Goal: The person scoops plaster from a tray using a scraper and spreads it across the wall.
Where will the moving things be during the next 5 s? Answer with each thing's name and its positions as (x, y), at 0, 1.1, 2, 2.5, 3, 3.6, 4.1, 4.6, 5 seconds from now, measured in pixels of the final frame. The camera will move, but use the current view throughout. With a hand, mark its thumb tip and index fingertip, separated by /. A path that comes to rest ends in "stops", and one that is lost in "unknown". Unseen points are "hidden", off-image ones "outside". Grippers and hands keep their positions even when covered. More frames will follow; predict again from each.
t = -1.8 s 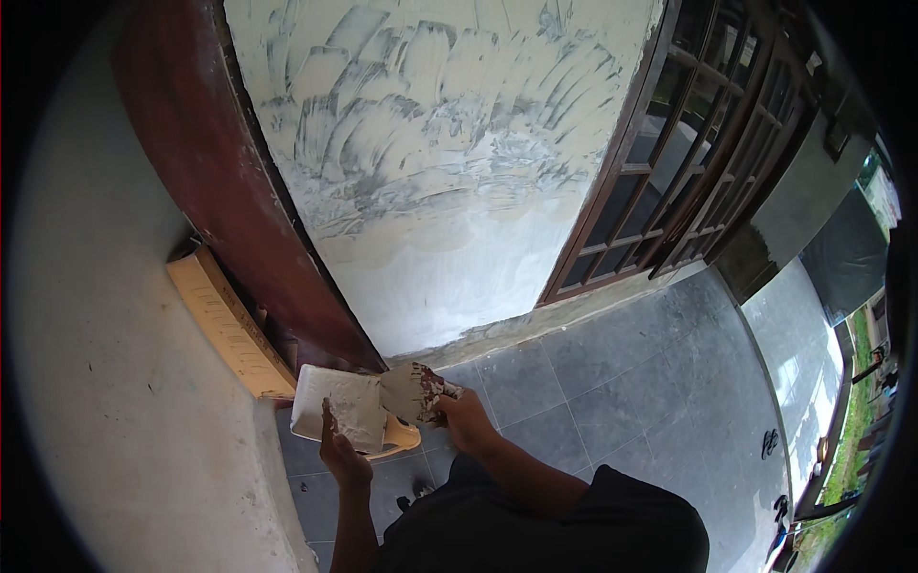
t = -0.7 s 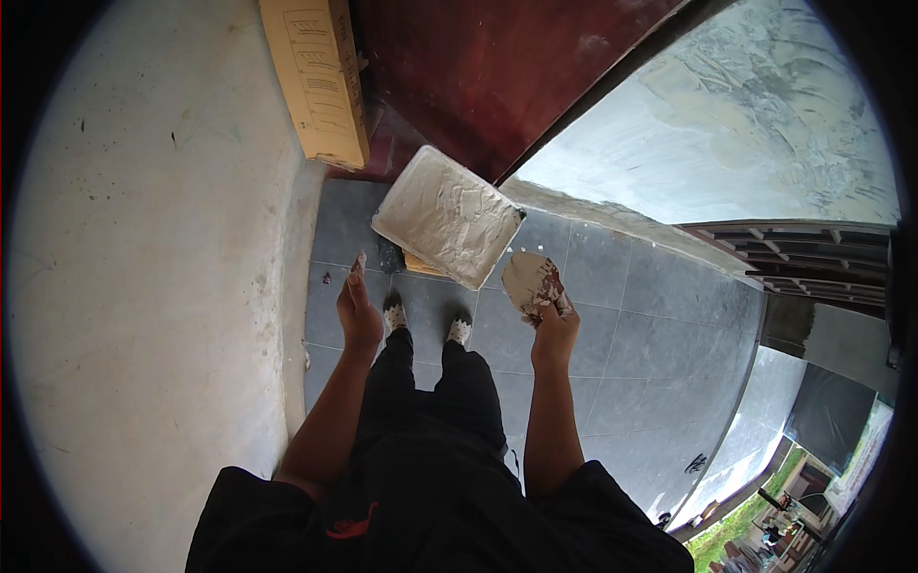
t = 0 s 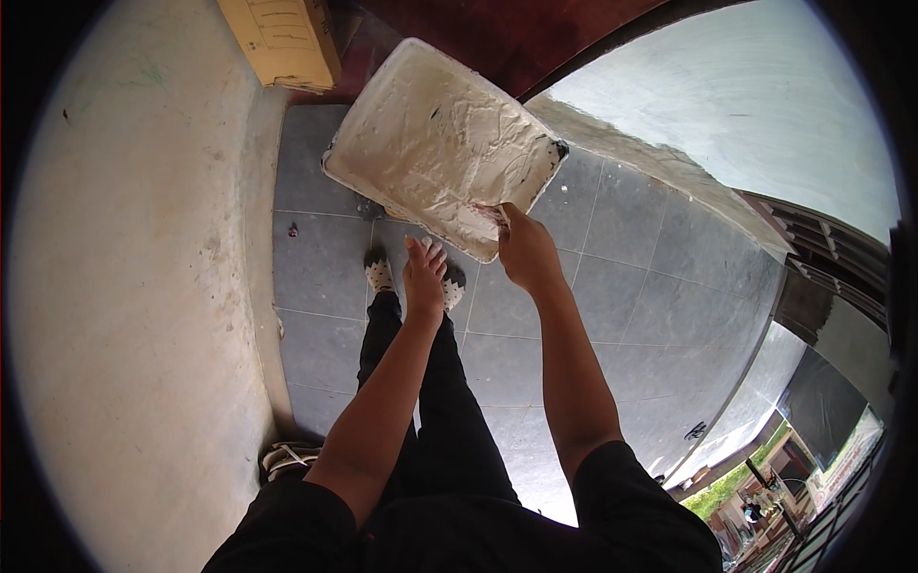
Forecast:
plaster-covered red scraper: (480, 219) (472, 226) (474, 211) (521, 235) (765, 288) (852, 334) (869, 309) hidden hidden
left hand: (404, 238)/(428, 239) (402, 236)/(437, 240) (399, 237)/(436, 242) (370, 268)/(415, 256) (768, 118)/(700, 99) unknown
right hand: (505, 230)/(504, 208) (495, 228)/(489, 205) (483, 208)/(477, 197) (543, 251)/(529, 230) (765, 336)/(763, 279) (841, 361)/(848, 337) (861, 330)/(863, 308) unknown

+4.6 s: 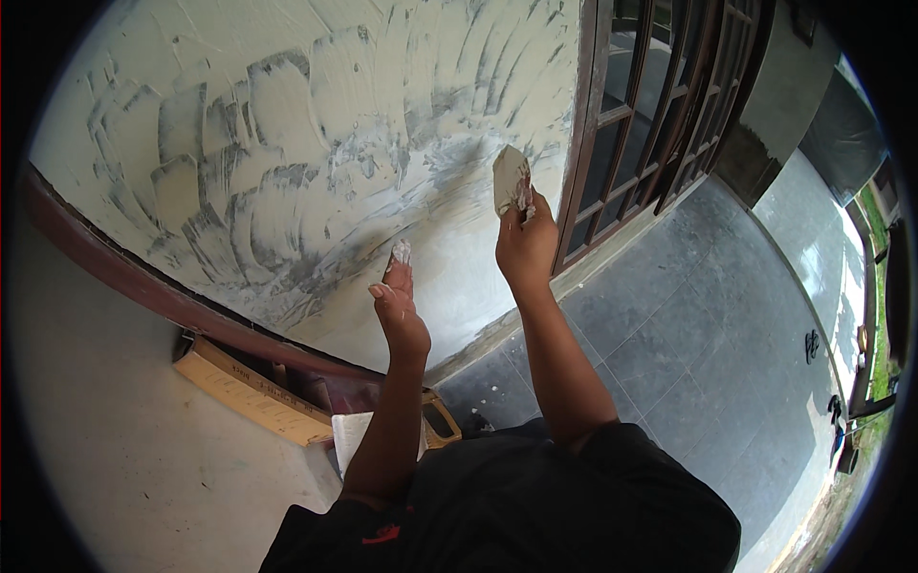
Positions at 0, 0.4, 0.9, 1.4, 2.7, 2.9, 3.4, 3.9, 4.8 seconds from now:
plaster-covered red scraper: (512, 183) (436, 212) (436, 213) (463, 207) (441, 205) (521, 152) (518, 141) (491, 143) (496, 190)
left hand: (368, 286)/(398, 253) (334, 300)/(351, 257) (355, 318)/(355, 266) (359, 308)/(355, 263) (365, 303)/(368, 255) (361, 306)/(365, 257) (363, 302)/(367, 257) (375, 295)/(377, 247) (373, 300)/(375, 256)
right hand: (514, 209)/(518, 189) (436, 251)/(442, 212) (443, 248)/(448, 208) (475, 239)/(475, 201) (447, 241)/(451, 201) (510, 183)/(520, 148) (512, 171)/(524, 139) (491, 171)/(496, 139) (484, 209)/(498, 179)

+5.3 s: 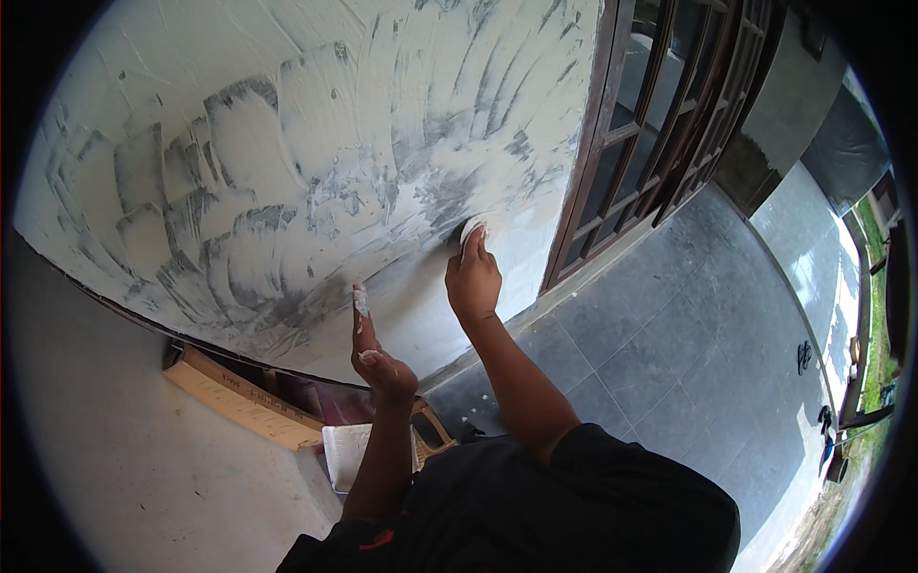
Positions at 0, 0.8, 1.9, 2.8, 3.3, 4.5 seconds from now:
plaster-covered red scraper: (473, 233) (539, 215) (458, 269) (436, 247) (423, 248) (424, 382)
left hand: (361, 355)/(359, 300) (367, 347)/(365, 296) (374, 346)/(366, 293) (378, 340)/(363, 290) (370, 347)/(359, 299) (339, 482)/(327, 441)
right hand: (456, 259)/(476, 227) (503, 239)/(521, 212) (458, 303)/(461, 269) (432, 282)/(436, 247) (416, 281)/(416, 249) (447, 379)/(429, 368)

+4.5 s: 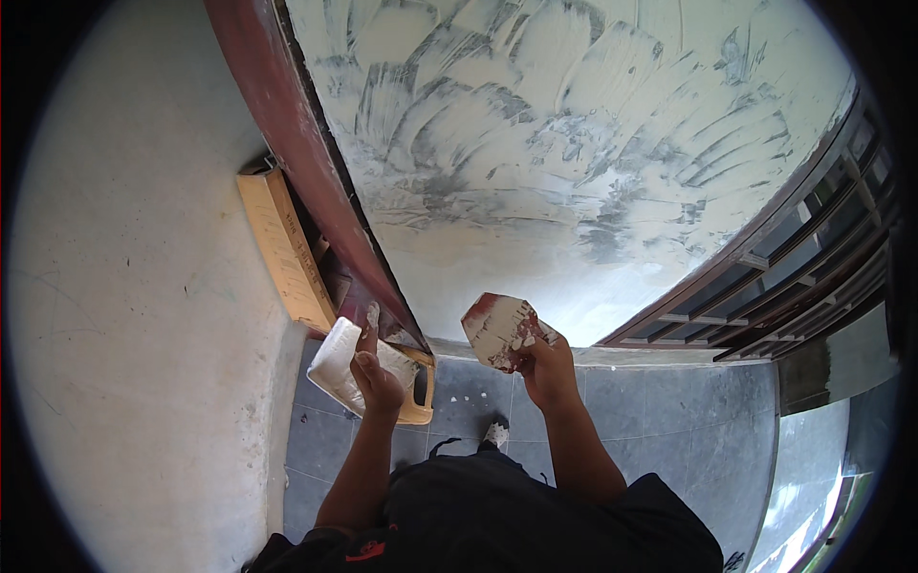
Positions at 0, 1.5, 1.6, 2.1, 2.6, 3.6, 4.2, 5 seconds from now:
plaster-covered red scraper: (501, 331) (387, 408) (385, 408) (386, 411) (378, 407) (394, 414) (395, 433) (384, 418)
left hand: (361, 356)/(373, 317) (342, 419)/(367, 427) (343, 418)/(370, 426) (340, 412)/(368, 421) (337, 410)/(367, 421) (339, 416)/(370, 426) (332, 412)/(364, 419) (331, 411)/(364, 418)
right hand: (522, 341)/(513, 323) (392, 410)/(395, 399) (392, 408)/(393, 398) (391, 408)/(394, 399) (380, 403)/(386, 395) (399, 410)/(402, 405) (401, 431)/(407, 429) (390, 419)/(396, 418)

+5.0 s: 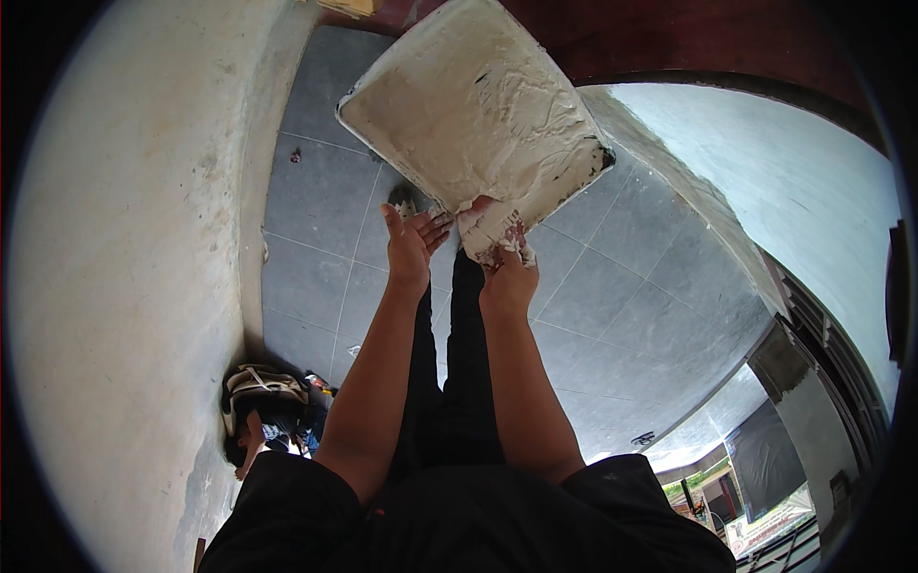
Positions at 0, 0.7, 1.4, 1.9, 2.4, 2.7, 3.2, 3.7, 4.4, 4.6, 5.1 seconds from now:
plaster-covered red scraper: (489, 229) (495, 220) (486, 224) (493, 213) (543, 210) (614, 227) (866, 379) hidden hidden hidden hidden
left hand: (378, 206)/(437, 210) (392, 207)/(447, 216) (398, 215)/(454, 221) unknown
right hand: (507, 239)/(511, 232) (519, 221)/(519, 196) (507, 225)/(504, 200) (517, 208)/(514, 188) (566, 213)/(562, 185) (637, 257)/(638, 211) (840, 417)/(867, 360) unknown

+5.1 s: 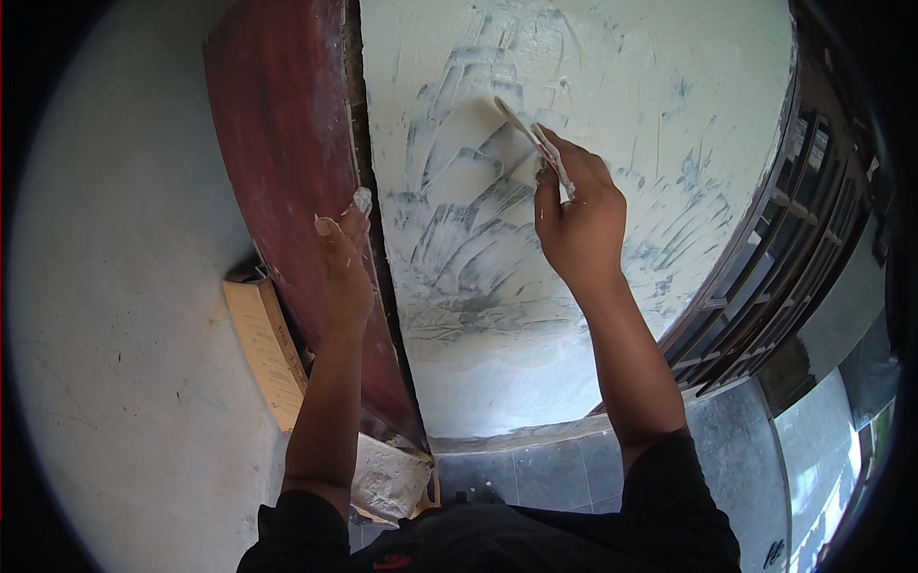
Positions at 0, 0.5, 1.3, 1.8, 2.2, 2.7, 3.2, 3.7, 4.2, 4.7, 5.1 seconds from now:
plaster-covered red scraper: (536, 146) (491, 210) (517, 186) (495, 247) (493, 197) (477, 154) (445, 97) (465, 135) (463, 237) (498, 225) (539, 128)
left hand: (313, 219)/(356, 204) (307, 226)/(355, 210) (315, 229)/(363, 215) (315, 243)/(363, 224) (307, 241)/(362, 220) (304, 242)/(369, 227) (307, 247)/(371, 232) (310, 249)/(376, 229) (318, 254)/(373, 233) (312, 244)/(368, 223) (301, 251)/(364, 227)
right hand: (554, 168)/(550, 127) (502, 248)/(486, 206) (524, 230)/(515, 192) (502, 280)/(493, 248) (500, 236)/(485, 208) (483, 198)/(468, 168) (459, 149)/(440, 106) (485, 174)/(464, 134) (475, 268)/(461, 238) (501, 268)/(493, 234) (540, 172)/(534, 134)

